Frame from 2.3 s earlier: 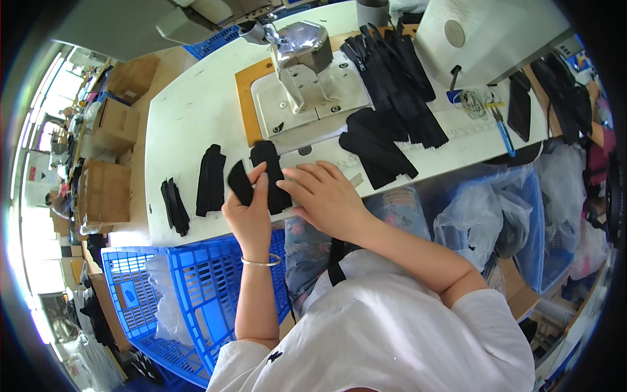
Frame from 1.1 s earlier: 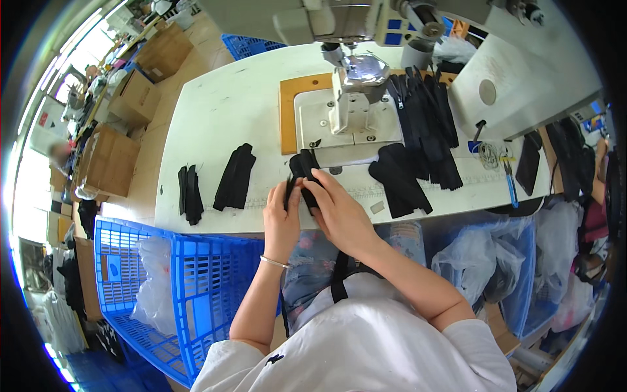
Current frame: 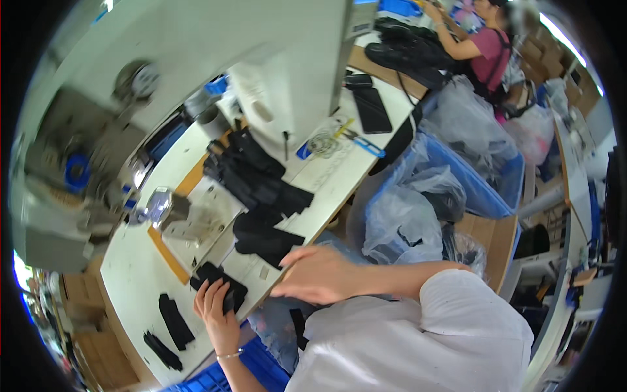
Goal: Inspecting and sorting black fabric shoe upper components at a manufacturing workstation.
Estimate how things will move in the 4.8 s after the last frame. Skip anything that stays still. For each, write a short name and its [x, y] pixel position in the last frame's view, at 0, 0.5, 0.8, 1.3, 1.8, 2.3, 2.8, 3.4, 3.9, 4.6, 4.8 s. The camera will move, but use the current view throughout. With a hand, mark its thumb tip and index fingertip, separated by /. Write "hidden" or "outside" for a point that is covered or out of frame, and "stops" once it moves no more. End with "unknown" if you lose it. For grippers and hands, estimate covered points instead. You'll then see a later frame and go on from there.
stack of black fabric pieces: [225, 297] [197, 315] [212, 304] [347, 211] [325, 234] [318, 245] [273, 264] [349, 249] [321, 270] [355, 260] [349, 266]
banded bundle of black fabric pieces: hidden hidden hidden [378, 176] [353, 221] [322, 243] [275, 264] [350, 247] [322, 268] [357, 259] [351, 266]
left hand: [228, 310]/[227, 288] [208, 303]/[206, 294] [223, 304]/[210, 296] [350, 217]/[359, 212] [320, 235]/[339, 223] [317, 248]/[336, 239] [249, 259]/[270, 253] [340, 273]/[354, 264] [323, 277]/[336, 266] [337, 283]/[338, 266] [338, 284]/[331, 266]
right hand: [291, 288]/[278, 284] [335, 67]/[334, 67] [344, 58]/[344, 56] [388, 193]/[386, 180] [356, 239]/[358, 232] [329, 261]/[329, 254] [375, 290]/[373, 288] [366, 244]/[364, 237] [386, 202]/[356, 203] [375, 219]/[353, 218] [357, 277]/[338, 251]

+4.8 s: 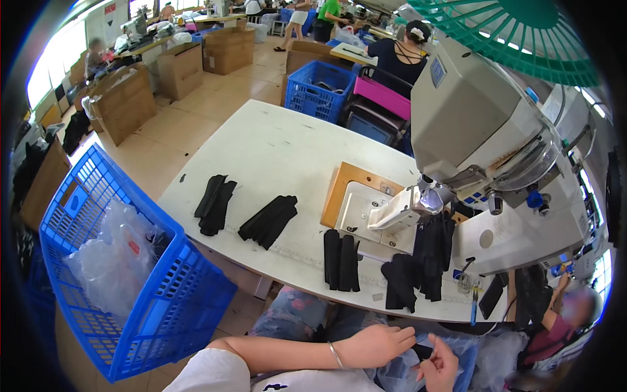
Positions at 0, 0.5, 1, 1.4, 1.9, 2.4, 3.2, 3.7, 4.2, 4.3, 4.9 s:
stack of black fabric pieces: [421, 351] [412, 333] [398, 324] [398, 343] [508, 299] [506, 278] hidden hidden hidden hidden hidden
banded bundle of black fabric pieces: [422, 352] [414, 333] [399, 324] [398, 343] [508, 299] [506, 278] hidden hidden hidden hidden hidden
black zipper: hidden hidden hidden hidden hidden hidden hidden hidden [485, 243] [466, 274] [401, 293]
left hand: [394, 352]/[409, 339] [403, 332]/[411, 325] [395, 327]/[405, 319] [382, 345]/[394, 340] [364, 311]/[374, 299] [325, 282]/[335, 266] [396, 322]/[412, 291] [399, 330]/[416, 299] [428, 263]/[432, 229] [437, 263]/[445, 239] [408, 285]/[404, 278]
right hand: [424, 360]/[429, 338] [444, 340]/[431, 331] [424, 357]/[416, 361] [397, 363]/[410, 342] [508, 303]/[503, 304] [508, 284]/[509, 282] [437, 223]/[440, 216] [458, 209]/[457, 214] [479, 246]/[478, 238] [469, 267]/[457, 264] [397, 300]/[384, 306]

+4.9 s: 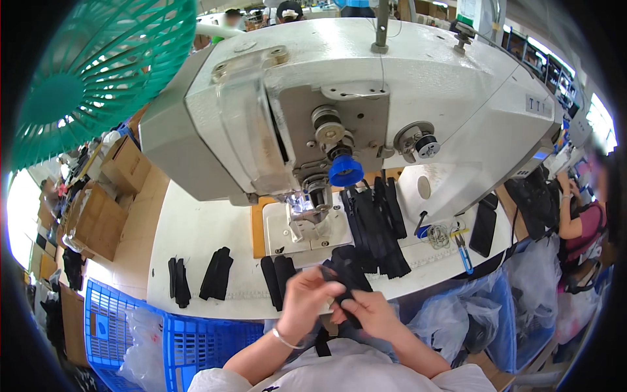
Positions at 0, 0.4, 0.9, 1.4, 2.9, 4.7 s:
black zipper: [342, 295] [356, 299] [354, 300] [342, 302] [352, 315] [359, 311]
left hand: [340, 287]/[335, 281] [354, 287]/[347, 274] [352, 300]/[350, 291] [309, 293]/[305, 272] [332, 313]/[329, 318] [341, 305]/[350, 294]
right hand: [343, 302]/[336, 310] [353, 291]/[359, 287] [360, 297]/[362, 287] [350, 300]/[354, 294] [354, 317]/[357, 309] [358, 309]/[360, 301]

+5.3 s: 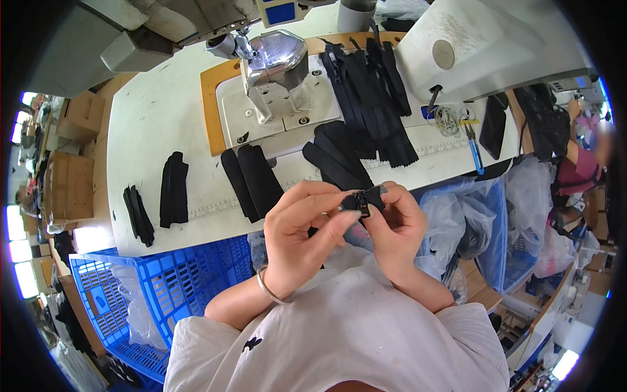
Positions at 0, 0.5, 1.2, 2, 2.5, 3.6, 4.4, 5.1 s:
black zipper: [362, 202] [369, 219] [366, 233] [367, 241] [319, 239] [326, 240] [314, 186] [306, 182]
black fabric strip: hidden hidden hidden hidden hidden [281, 193] [313, 190] [307, 188]
left hand: [346, 213]/[351, 194] [342, 229]/[337, 218] [345, 238]/[345, 226] [361, 253]/[357, 223] [310, 245]/[302, 244] [266, 145]/[265, 151] [302, 189]/[297, 163] [291, 173]/[286, 153]
right hand: [359, 210]/[368, 199] [365, 230]/[360, 224] [360, 232]/[363, 221] [372, 222]/[382, 220] [329, 237]/[332, 222] [330, 223]/[331, 211] [313, 168]/[322, 166] [304, 159]/[315, 158]

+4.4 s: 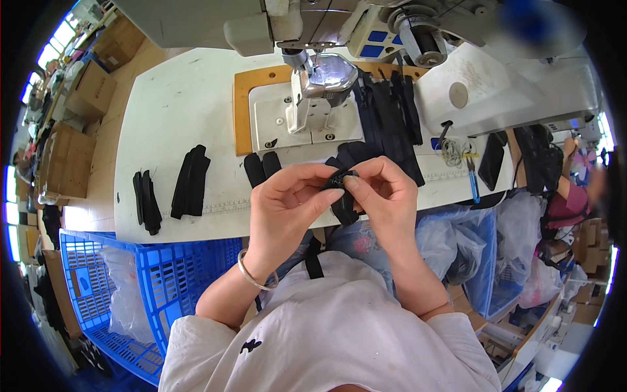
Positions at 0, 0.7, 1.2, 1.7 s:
black zipper: [343, 194] [336, 190] [333, 197] [318, 165]
black fabric strip: [342, 198] [336, 195] [332, 197] [317, 162]
left hand: [333, 195]/[331, 172] [325, 181]/[321, 162] [318, 173]/[314, 157] [297, 107]/[296, 95]
right hand: [344, 179]/[350, 179] [338, 169]/[346, 171] [335, 188]/[335, 178] [317, 134]/[316, 136]

